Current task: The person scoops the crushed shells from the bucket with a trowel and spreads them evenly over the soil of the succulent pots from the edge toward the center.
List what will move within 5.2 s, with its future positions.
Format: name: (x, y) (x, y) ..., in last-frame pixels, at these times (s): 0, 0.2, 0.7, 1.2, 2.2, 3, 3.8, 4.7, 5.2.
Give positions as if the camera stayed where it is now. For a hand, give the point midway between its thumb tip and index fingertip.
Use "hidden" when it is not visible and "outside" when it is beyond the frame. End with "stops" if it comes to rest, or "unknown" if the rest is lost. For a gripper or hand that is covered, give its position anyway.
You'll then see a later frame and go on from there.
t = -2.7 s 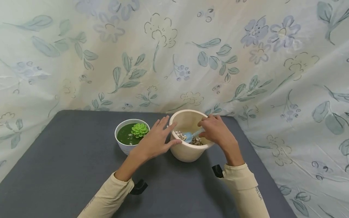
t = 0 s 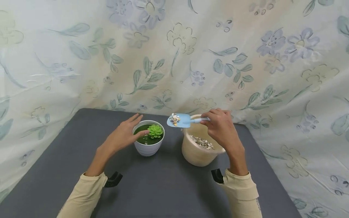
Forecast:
light blue trowel: (189, 121) (182, 121) (168, 124) (163, 125) (155, 122) (170, 119) (210, 123) (222, 131) (214, 136)
left hand: (145, 124) (144, 125) (144, 129) (144, 133) (144, 133) (144, 134) (163, 127) (196, 136) (195, 137)
right hand: (202, 121) (195, 121) (181, 123) (173, 123) (166, 117) (183, 118) (222, 122) (232, 129) (222, 135)

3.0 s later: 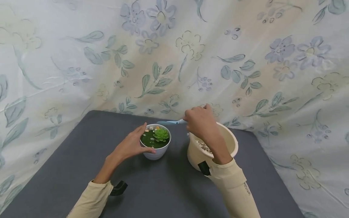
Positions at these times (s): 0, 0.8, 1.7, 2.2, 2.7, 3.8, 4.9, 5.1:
light blue trowel: (177, 122) (215, 128) (227, 136) (218, 141) (214, 140) (210, 144) (219, 138) (221, 137)
left hand: (151, 137) (169, 131) (202, 141) stops
right hand: (190, 122) (229, 127) (239, 135) (228, 141) (222, 140) (217, 141) (229, 137) (232, 136)

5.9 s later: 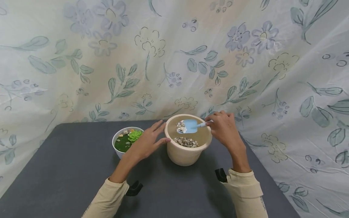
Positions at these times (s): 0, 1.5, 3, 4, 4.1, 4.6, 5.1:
light blue trowel: (197, 126) (177, 122) (154, 125) (144, 127) (143, 127) (137, 126) (136, 124)
left hand: (169, 132) (148, 129) (129, 134) (122, 139) (122, 140) stops
right hand: (208, 123) (189, 119) (166, 122) (153, 123) (152, 122) (145, 121) (145, 120)

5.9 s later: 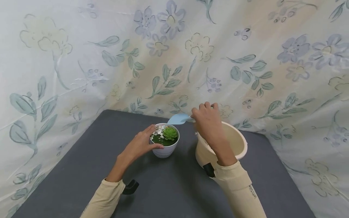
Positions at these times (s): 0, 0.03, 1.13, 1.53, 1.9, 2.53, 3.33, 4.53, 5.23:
light blue trowel: (187, 118) (187, 118) (233, 127) (233, 136) (225, 142) (218, 145) (225, 140) (232, 135) (221, 130)
left hand: (160, 136) (160, 136) (203, 137) (207, 138) (207, 138) (207, 138) (208, 139) (201, 137) (189, 134)
right hand: (196, 116) (197, 116) (247, 127) (244, 135) (234, 140) (226, 143) (237, 138) (246, 135) (236, 130)

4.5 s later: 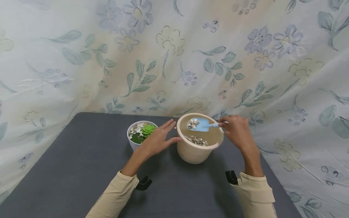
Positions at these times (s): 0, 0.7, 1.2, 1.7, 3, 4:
light blue trowel: (208, 125) (197, 122) (189, 121) (180, 123) (146, 123) (143, 116)
left hand: (179, 131) (166, 129) (160, 127) (152, 128) (135, 132) (134, 133)
right hand: (221, 124) (210, 120) (201, 119) (192, 120) (155, 118) (153, 110)

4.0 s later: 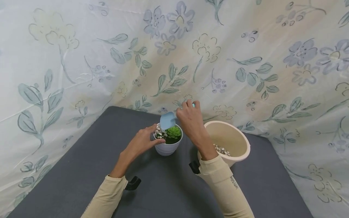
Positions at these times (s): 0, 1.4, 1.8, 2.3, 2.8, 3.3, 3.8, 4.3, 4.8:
light blue trowel: (173, 117) (239, 138) (229, 139) (224, 143) (223, 143) (233, 138) (240, 138) (241, 134) (235, 132)
left hand: (161, 133) (215, 138) (214, 141) (213, 141) (213, 141) (213, 141) (213, 140) (206, 136) (198, 134)
right hand: (183, 113) (253, 137) (240, 138) (232, 142) (236, 143) (245, 138) (255, 139) (256, 136) (250, 133)

